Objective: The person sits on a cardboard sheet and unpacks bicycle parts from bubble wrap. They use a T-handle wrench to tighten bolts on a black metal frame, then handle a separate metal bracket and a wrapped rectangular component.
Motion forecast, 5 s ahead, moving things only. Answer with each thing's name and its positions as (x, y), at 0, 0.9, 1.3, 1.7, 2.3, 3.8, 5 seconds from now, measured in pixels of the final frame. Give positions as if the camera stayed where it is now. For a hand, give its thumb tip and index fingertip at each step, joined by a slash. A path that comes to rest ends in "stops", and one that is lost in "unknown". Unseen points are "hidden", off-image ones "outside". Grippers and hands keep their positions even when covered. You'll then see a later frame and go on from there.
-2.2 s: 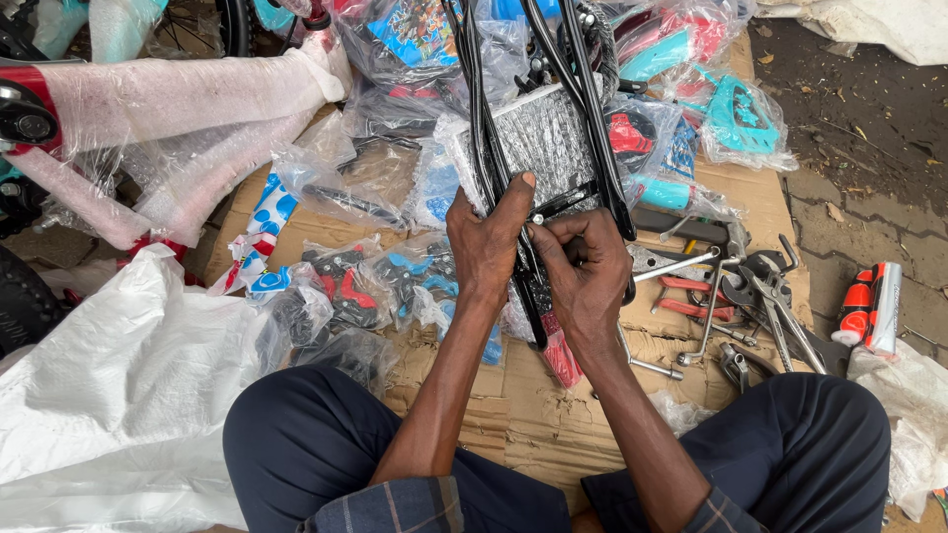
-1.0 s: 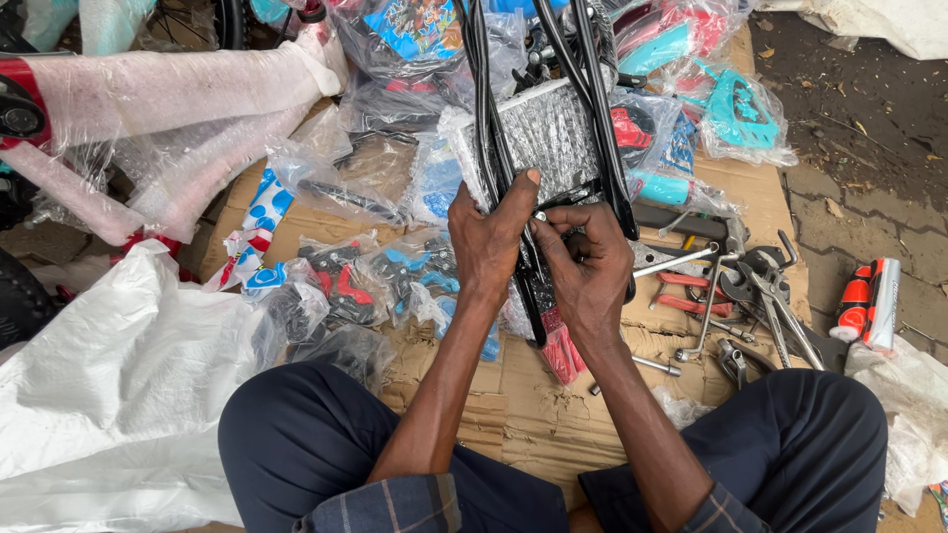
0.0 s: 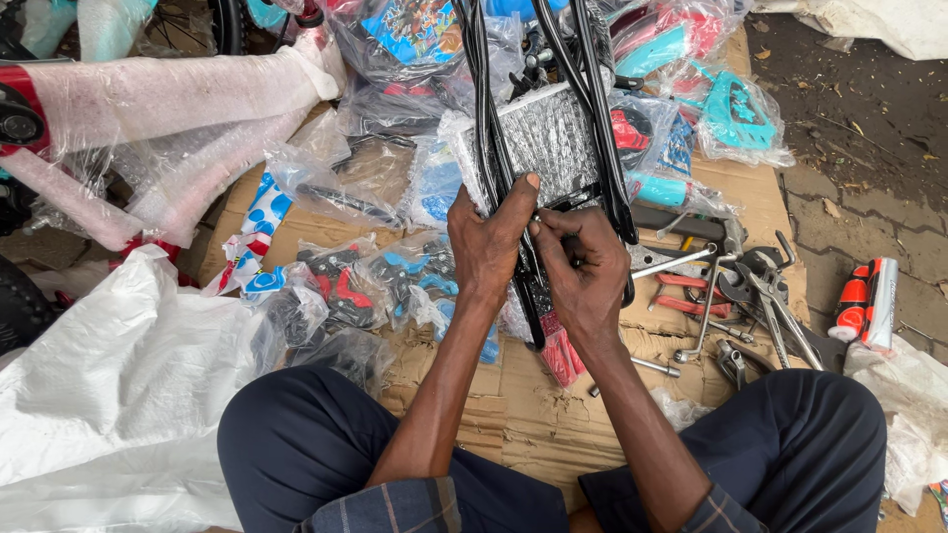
black bicycle rack with bubble-wrapped pad: (538, 155) (543, 156) (544, 156) (544, 158) (534, 165) (554, 170) (553, 167)
left hand: (532, 184)/(521, 186) (535, 182)/(523, 188) (538, 181)/(525, 187) (537, 182)/(526, 185) (517, 179)/(481, 176) (542, 185)/(520, 174) (542, 184)/(524, 176)
right hand: (539, 229)/(545, 222) (540, 226)/(553, 222) (543, 229)/(555, 229) (542, 228)/(550, 218) (659, 221)/(648, 192) (606, 210)/(584, 196) (590, 225)/(595, 183)

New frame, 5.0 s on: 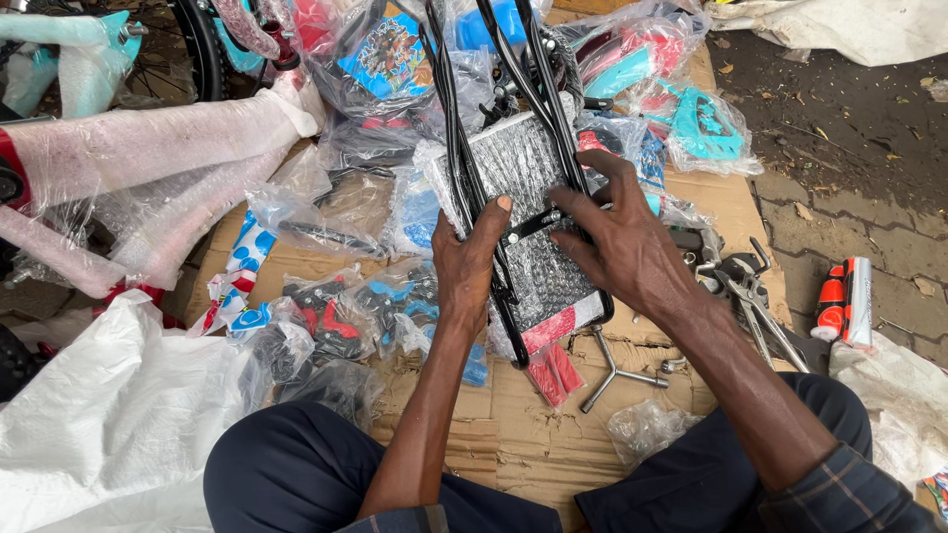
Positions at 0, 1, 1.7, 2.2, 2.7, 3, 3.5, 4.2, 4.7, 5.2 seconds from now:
black bicycle rack with bubble-wrapped pad: (515, 188) (501, 184) (524, 188) (520, 168) (524, 164) (522, 170) (521, 173) (532, 171) (511, 172) (547, 165)
left hand: (506, 205)/(491, 197) (468, 208)/(458, 201) (500, 205)/(486, 201) (511, 188)/(484, 170) (512, 195)/(487, 179) (517, 191)/(491, 176) (521, 194)/(490, 174) (512, 191)/(489, 176) (498, 185)/(475, 172) (531, 202)/(493, 172)
right hand: (555, 242)/(557, 201) (565, 251)/(615, 184) (579, 264)/(603, 214) (553, 201)/(567, 197) (551, 203)/(569, 199) (557, 206)/(567, 197) (548, 200)/(564, 199) (538, 245)/(538, 243) (580, 315)/(577, 320) (606, 362)/(609, 352)

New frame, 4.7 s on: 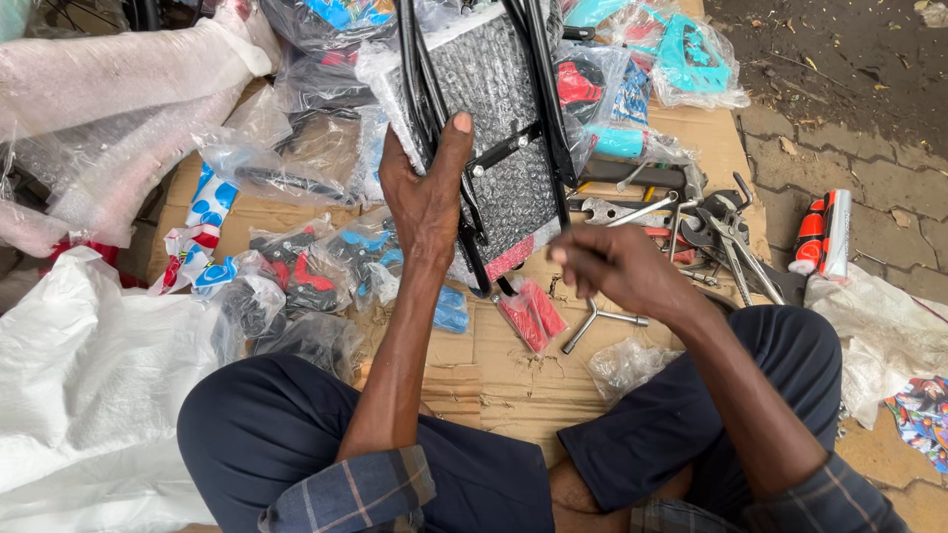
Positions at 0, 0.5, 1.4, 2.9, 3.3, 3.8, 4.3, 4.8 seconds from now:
black bicycle rack with bubble-wrapped pad: (481, 107) (519, 95) (536, 91) (550, 107) (547, 98) stops
Y-shaped metal socket wrench: (594, 312) (592, 298) (589, 188) (592, 205) (603, 197) (589, 216) (575, 220) (563, 200)
left hand: (467, 120)/(444, 109) (502, 137)/(462, 108) (535, 187)/(443, 105) (533, 190)/(452, 107) (530, 190)/(451, 108) (532, 202)/(458, 120) (526, 196)/(449, 119) (532, 202)/(458, 120)
right hand: (560, 260)/(558, 265) (588, 307)/(591, 297) (600, 199)/(639, 198) (585, 197)/(563, 223) (601, 236)/(620, 225) (572, 191)/(544, 221) (555, 259)/(558, 196) (552, 198)/(549, 214)

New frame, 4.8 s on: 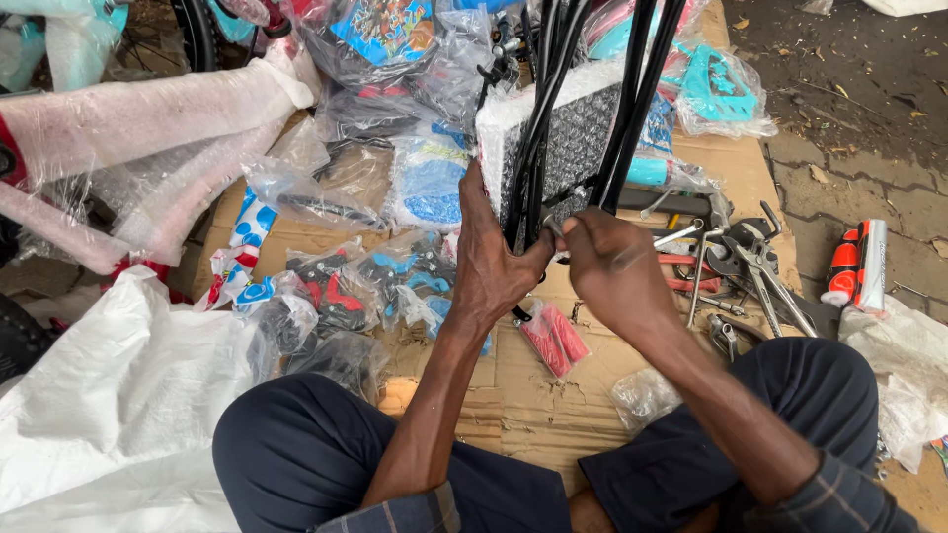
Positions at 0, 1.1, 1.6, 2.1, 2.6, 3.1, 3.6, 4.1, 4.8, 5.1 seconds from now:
Y-shaped metal socket wrench: (585, 247) (599, 267) (584, 259) (600, 261) (593, 265) (592, 254) (597, 263) (648, 245) (626, 250) (642, 242)
left hand: (550, 233)/(480, 155) (551, 239)/(482, 161) (545, 231)/(473, 160) (552, 232)/(478, 159) (545, 230)/(476, 155) (542, 229)/(470, 156) (548, 228)/(478, 154) (550, 233)/(503, 173) (551, 238)/(504, 176) (552, 237)/(489, 157)
right hand: (570, 230)/(567, 245) (584, 230)/(570, 249) (605, 294)/(717, 217) (624, 239)/(600, 243) (598, 298)/(623, 291) (620, 268)/(630, 270) (616, 241)/(606, 247) (648, 250)/(650, 251) (634, 239)/(666, 246) (656, 231)/(679, 243)

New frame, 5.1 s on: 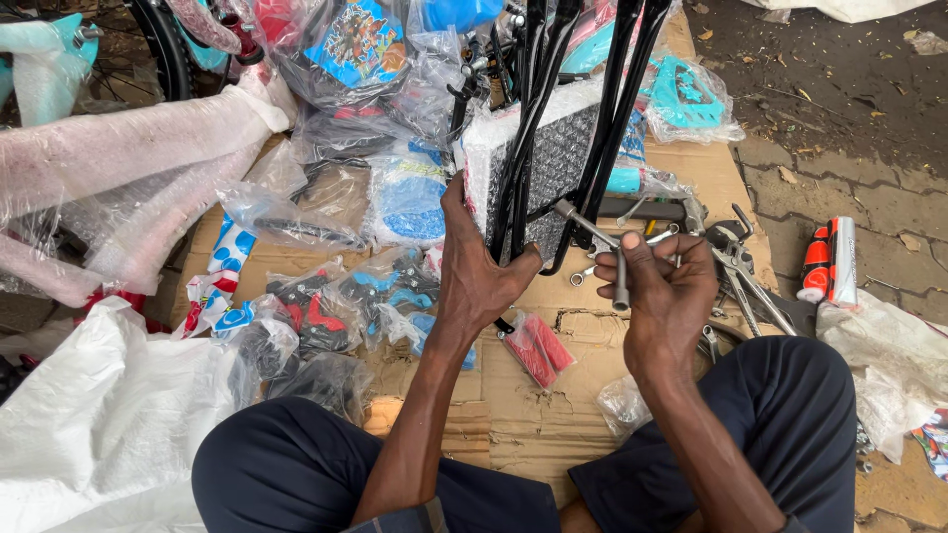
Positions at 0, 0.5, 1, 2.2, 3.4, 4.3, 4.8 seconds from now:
Y-shaped metal socket wrench: (619, 247) (607, 254) (618, 247) (618, 254) (617, 252) (605, 260) (607, 275)
left hand: (531, 245)/(466, 169) (532, 247)/(470, 173) (533, 230)/(455, 155) (538, 243)/(475, 172) (540, 245)/(476, 173) (537, 244)/(483, 178) (526, 245)/(474, 178)
right hand: (632, 236)/(655, 247) (601, 263)/(610, 247) (624, 253)/(622, 228) (646, 229)/(613, 264) (640, 242)/(610, 259) (583, 246)/(604, 260) (602, 244)/(583, 262)

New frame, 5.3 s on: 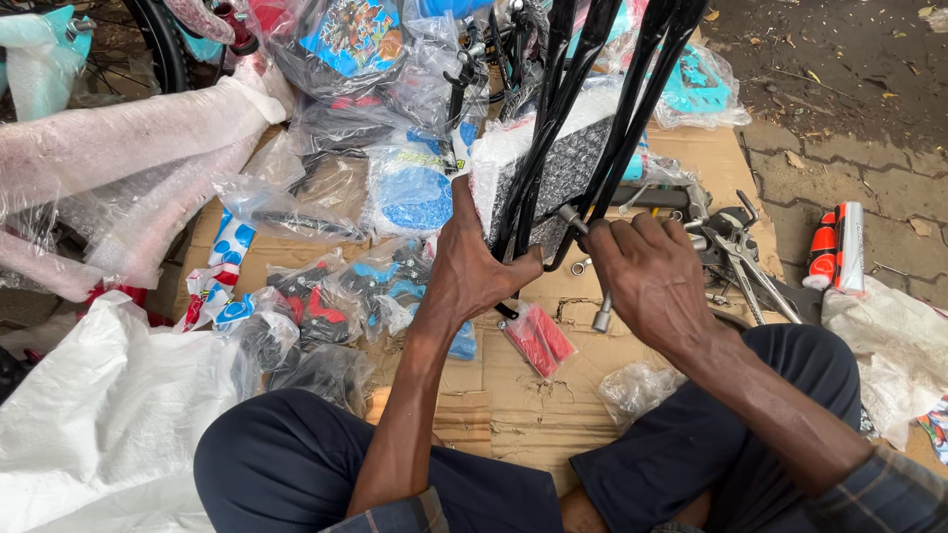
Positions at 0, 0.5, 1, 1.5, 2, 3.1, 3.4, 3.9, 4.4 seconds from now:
Y-shaped metal socket wrench: (607, 259) (604, 264) (592, 290) (595, 278) (579, 299) (599, 261) (595, 269) (577, 291) (562, 306)
left hand: (538, 248)/(484, 178) (534, 248)/(486, 188) (555, 243)/(496, 183) (530, 217)/(482, 185) (515, 222)/(485, 195) (514, 222)/(476, 192) (502, 221)/(475, 194) (509, 222)/(477, 193) (510, 233)/(480, 203)
right hand: (593, 246)/(608, 242) (600, 229)/(593, 243) (561, 268)/(570, 264) (551, 241)/(558, 276) (565, 266)/(549, 295) (591, 217)/(583, 251) (590, 236)/(579, 266) (535, 273)/(557, 261) (550, 257)/(553, 285)

